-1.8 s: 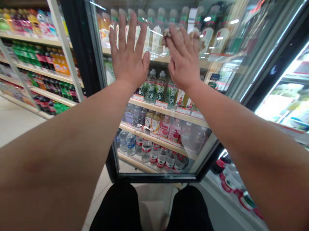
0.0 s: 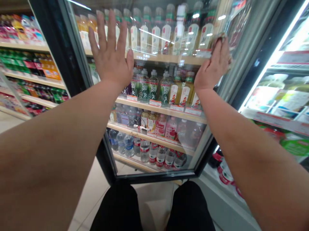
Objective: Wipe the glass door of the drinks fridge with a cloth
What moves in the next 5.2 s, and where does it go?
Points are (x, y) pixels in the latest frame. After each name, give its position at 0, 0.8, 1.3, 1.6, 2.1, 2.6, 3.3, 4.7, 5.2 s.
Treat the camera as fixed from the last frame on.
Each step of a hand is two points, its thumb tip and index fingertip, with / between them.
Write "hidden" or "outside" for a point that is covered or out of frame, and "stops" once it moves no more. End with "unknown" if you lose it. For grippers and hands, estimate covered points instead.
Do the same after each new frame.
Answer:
patterned white cloth: (220, 51) (190, 61) (217, 52) (166, 56) (165, 35) (155, 36) (147, 60) (160, 51) (149, 28)
left hand: (128, 61)/(126, 20) (127, 59)/(126, 20) (129, 60)/(125, 20) (129, 60)/(124, 21) (127, 57)/(126, 22) (133, 57)/(124, 21) (143, 61)/(139, 41) (161, 66)/(171, 54) (155, 54)/(163, 39)
right hand: (206, 61)/(215, 38) (183, 78)/(173, 61) (205, 59)/(210, 36) (165, 67)/(152, 52) (153, 53)/(139, 36) (142, 54)/(126, 32) (191, 65)/(193, 43) (194, 70)/(193, 48) (195, 70)/(193, 47)

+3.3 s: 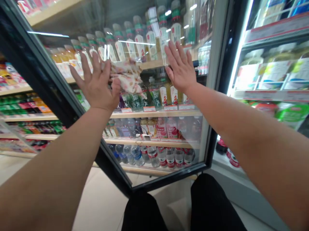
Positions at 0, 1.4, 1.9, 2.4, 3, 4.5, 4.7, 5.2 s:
patterned white cloth: (125, 76) (135, 64) (117, 48) (118, 39) (139, 85) (117, 46) (148, 73) (132, 40)
left hand: (120, 78)/(112, 61) (139, 77)/(146, 64) (130, 68)/(134, 53) (134, 59)/(138, 41) (135, 87)/(144, 83) (134, 66)/(136, 46) (152, 80)/(158, 74) (147, 60)/(149, 42)
right hand: (167, 68)/(163, 48) (171, 72)/(164, 52) stops

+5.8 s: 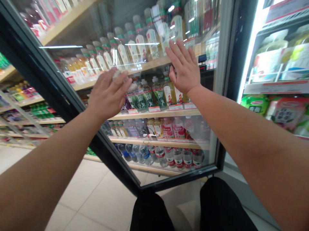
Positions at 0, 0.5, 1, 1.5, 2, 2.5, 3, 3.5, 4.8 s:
patterned white cloth: (118, 81) (74, 70) (67, 54) (118, 56) (158, 66) (173, 56) (164, 57) (162, 33) (135, 43)
left hand: (121, 92)/(127, 74) (97, 92)/(84, 62) (94, 77)/(81, 47) (133, 73)/(131, 51) (154, 75)/(164, 54) (173, 60)/(183, 43) (129, 63)/(122, 38) (130, 70)/(112, 41) (124, 68)/(113, 42)
right hand: (173, 69)/(163, 48) (172, 70)/(163, 47) (172, 70)/(162, 44) (173, 69)/(162, 46) (170, 74)/(160, 48) (167, 74)/(165, 38) (172, 71)/(163, 57) (166, 52)/(153, 41) (136, 64)/(122, 43)

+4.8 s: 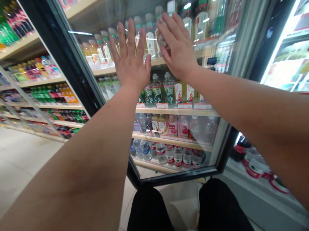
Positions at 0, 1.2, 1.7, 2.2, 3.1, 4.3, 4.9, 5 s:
patterned white cloth: (167, 33) (184, 36) (196, 48) (203, 47) (222, 54) (171, 55) (193, 44) (191, 44)
left hand: (152, 58)/(145, 29) (147, 63)/(146, 28) (148, 64)/(144, 27) (149, 64)/(145, 28) (154, 59)/(146, 29) stops
right hand: (162, 55)/(152, 32) (179, 53)/(169, 35) (188, 61)/(181, 42) (198, 58)/(191, 42) (216, 64)/(219, 43) (174, 69)/(162, 56) (192, 52)/(184, 30) (188, 54)/(180, 34)

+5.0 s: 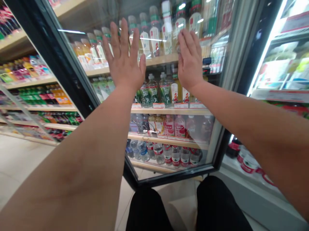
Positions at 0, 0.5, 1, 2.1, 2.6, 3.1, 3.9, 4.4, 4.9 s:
patterned white cloth: (184, 44) (172, 40) (173, 44) (143, 69) (144, 6) (144, 80) (143, 77) (168, 15) (166, 57)
left hand: (147, 60)/(139, 28) (145, 61)/(138, 30) (128, 75)/(121, 47) (131, 74)/(122, 49) (128, 75)/(122, 48) (129, 75)/(121, 50) (129, 75)/(121, 49) (131, 74)/(121, 50) (127, 76)/(121, 49)
right hand: (181, 54)/(173, 34) (171, 56)/(162, 40) (172, 61)/(160, 44) (146, 79)/(130, 70) (139, 27)/outside (151, 87)/(135, 82) (149, 83)/(133, 77) (168, 26)/(158, 1) (172, 71)/(156, 63)

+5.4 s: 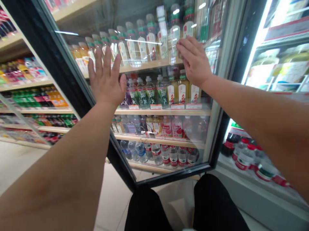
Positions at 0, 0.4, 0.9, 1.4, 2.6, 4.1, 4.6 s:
patterned white cloth: (185, 49) (184, 63) (207, 22) (209, 31) (230, 47) hidden (177, 77)
right hand: (181, 63)/(173, 49) (185, 72)/(175, 60) (202, 40)/(196, 20) (204, 44)/(201, 28) (225, 49)/(228, 36) unknown

